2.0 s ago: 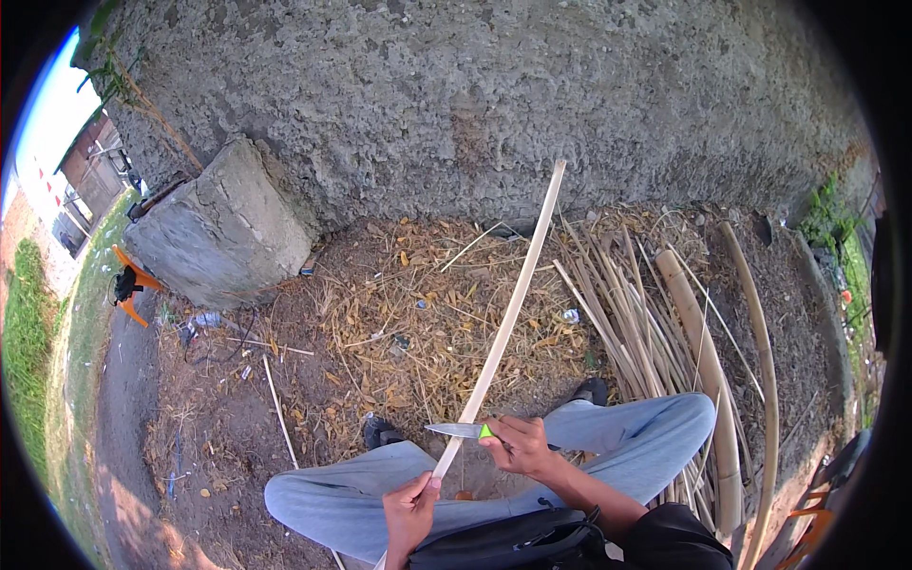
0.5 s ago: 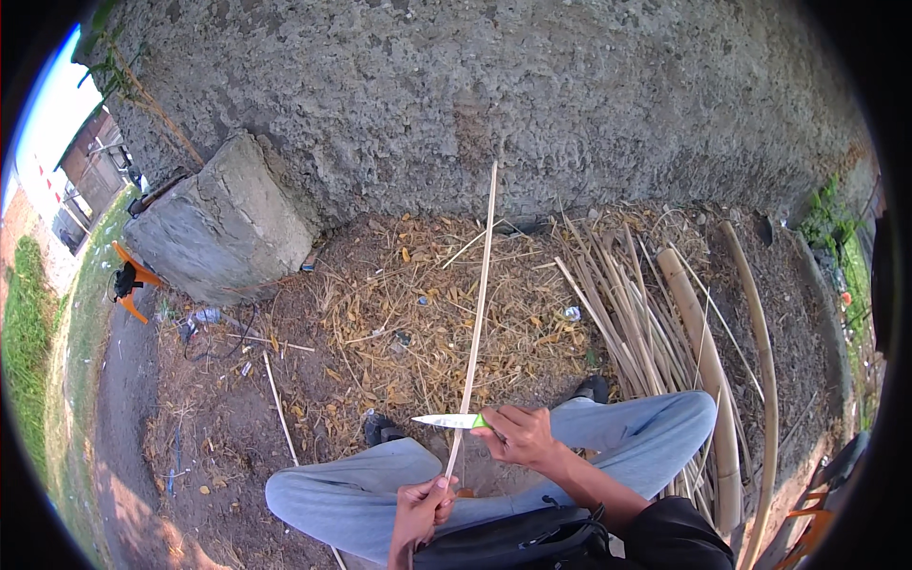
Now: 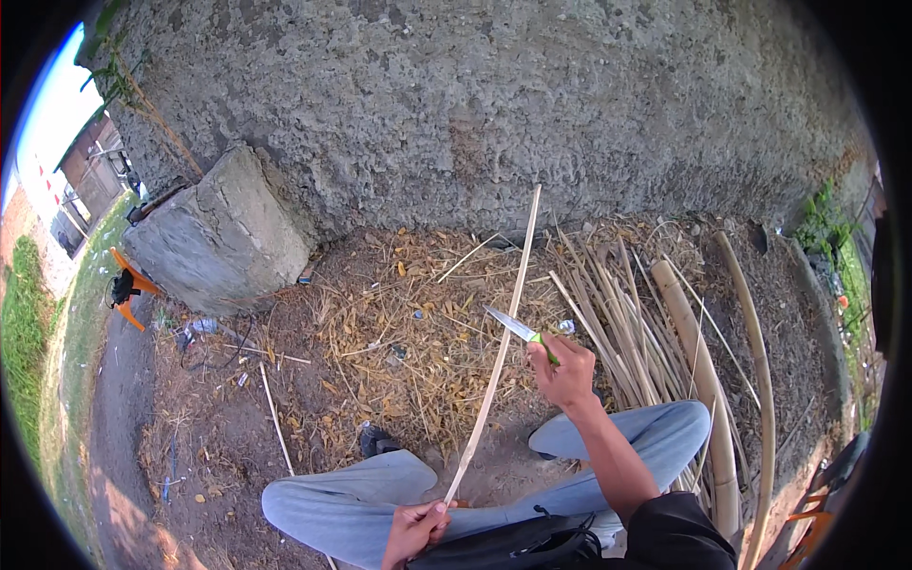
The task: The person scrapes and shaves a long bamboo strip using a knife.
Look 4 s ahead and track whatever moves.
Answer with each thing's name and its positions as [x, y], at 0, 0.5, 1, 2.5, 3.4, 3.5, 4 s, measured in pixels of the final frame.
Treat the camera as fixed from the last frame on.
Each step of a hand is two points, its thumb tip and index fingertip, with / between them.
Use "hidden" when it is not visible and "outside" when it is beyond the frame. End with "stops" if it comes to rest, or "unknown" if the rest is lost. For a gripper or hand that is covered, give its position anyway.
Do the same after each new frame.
long thin bamboo strip: [503, 346] [490, 350] [495, 367] [506, 333] [513, 355] stops
knife with green handle: [526, 333] [538, 339] [528, 345] [489, 419] [494, 432] [492, 434] [503, 413]
left hand: [442, 506]/[455, 504] [431, 499]/[440, 496] [428, 501]/[429, 495] [452, 481]/[460, 475] [460, 485]/[471, 483] stops
right hand: [534, 344]/[541, 337] [525, 349]/[515, 356] [503, 356]/[503, 367] [500, 430]/[499, 412] [500, 443]/[506, 422] [498, 446]/[503, 425] [508, 424]/[518, 411]

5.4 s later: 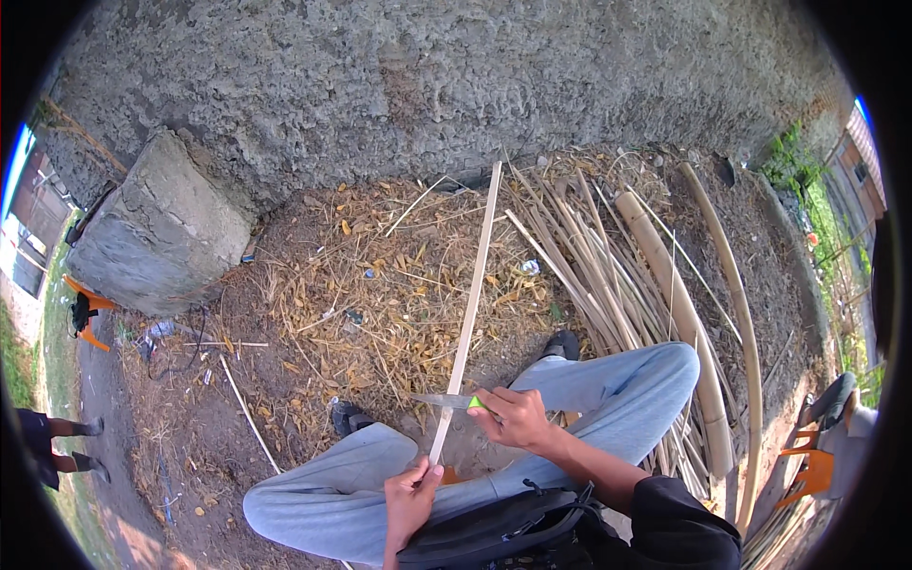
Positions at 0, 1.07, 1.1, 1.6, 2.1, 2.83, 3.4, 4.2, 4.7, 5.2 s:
long thin bamboo strip: [469, 321] [486, 333] [486, 332] [504, 350] [492, 374] [471, 331] [488, 317] [490, 338] [501, 372] [496, 383]
knife with green handle: [463, 402] [487, 365] [487, 365] [522, 324] [532, 312] [518, 367] [471, 403] [496, 355] [552, 291] [589, 284]
left hand: [438, 470]/[439, 474] [444, 481]/[442, 475] [443, 482]/[442, 476] [442, 497]/[434, 485] [409, 516]/[404, 511] [425, 472]/[424, 464] [441, 462]/[448, 457] [441, 483]/[441, 477] [417, 512]/[413, 508] [399, 523]/[402, 530]
right hand: [471, 412]/[478, 396] [493, 374]/[503, 364] [493, 374]/[503, 364] [529, 332]/[537, 325] [537, 321]/[545, 314] [502, 364]/[503, 340] [483, 411]/[479, 392] [508, 365]/[509, 346] [553, 308]/[556, 291] [585, 278]/[586, 269]

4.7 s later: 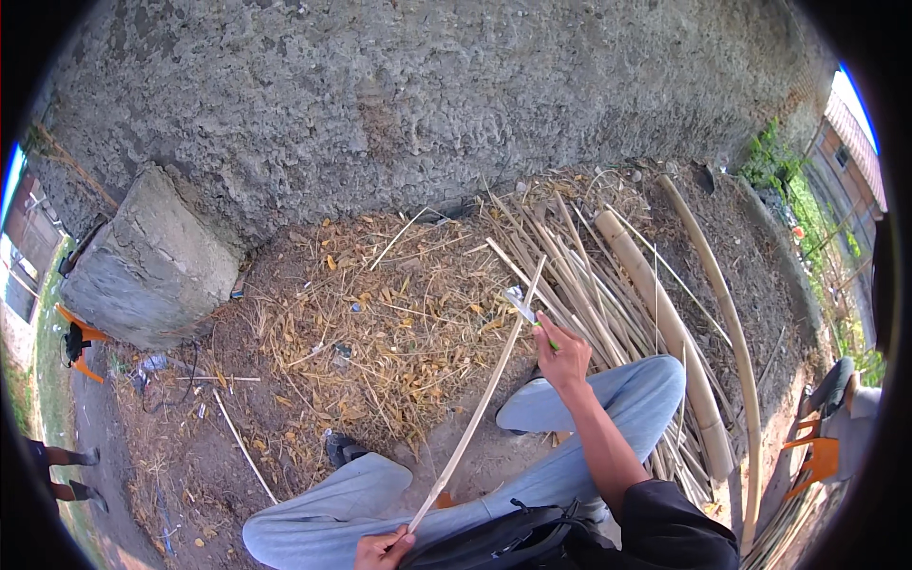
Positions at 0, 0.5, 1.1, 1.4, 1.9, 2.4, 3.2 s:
long thin bamboo strip: [486, 398] [483, 408] [472, 387] [475, 389] [436, 365] [451, 356] [443, 361]
knife with green handle: [532, 316] [568, 306] [513, 333] [512, 344] [507, 337] [446, 437] [445, 431]
left hand: [413, 536]/[409, 532] [395, 547]/[400, 554] [408, 528]/[407, 523] [413, 527]/[408, 518] [406, 514]/[408, 507] [419, 505]/[419, 494] [419, 506]/[415, 504]
right hand: [533, 332]/[535, 316] [564, 300]/[565, 291] [493, 345]/[494, 347] [500, 345]/[501, 356] [496, 347]/[511, 363] [457, 450]/[455, 433] [454, 438]/[462, 423]

